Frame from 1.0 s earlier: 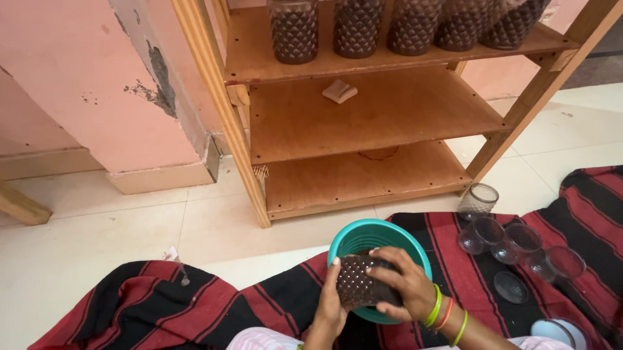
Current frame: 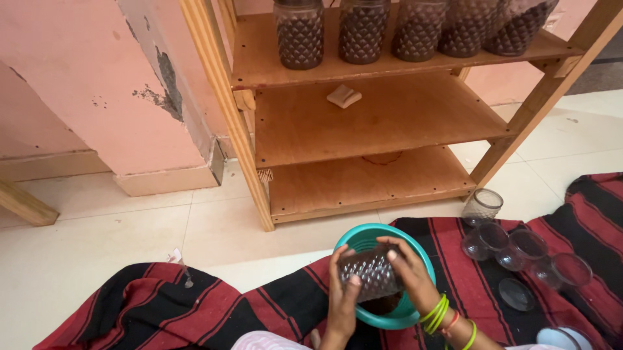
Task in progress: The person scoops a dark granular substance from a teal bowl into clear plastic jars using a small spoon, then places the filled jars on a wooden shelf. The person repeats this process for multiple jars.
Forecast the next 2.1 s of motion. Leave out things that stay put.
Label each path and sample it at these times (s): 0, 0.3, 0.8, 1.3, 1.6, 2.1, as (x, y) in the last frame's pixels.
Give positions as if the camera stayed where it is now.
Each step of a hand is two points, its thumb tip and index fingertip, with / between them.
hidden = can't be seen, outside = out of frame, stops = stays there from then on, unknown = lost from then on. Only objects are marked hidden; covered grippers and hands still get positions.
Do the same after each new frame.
quilted clear plastic jar with grey lid: (370, 274) (362, 270) (373, 274) (378, 261) (368, 261) (370, 261)
left hand: (351, 275)/(344, 249) (332, 264)/(367, 259) (334, 265)/(362, 257) (355, 270)/(349, 256) stops
right hand: (390, 253)/(377, 242) (407, 247)/(376, 242) (406, 259)/(375, 261) (394, 257)/(385, 248) (378, 259)/(382, 243) (380, 261)/(381, 244)

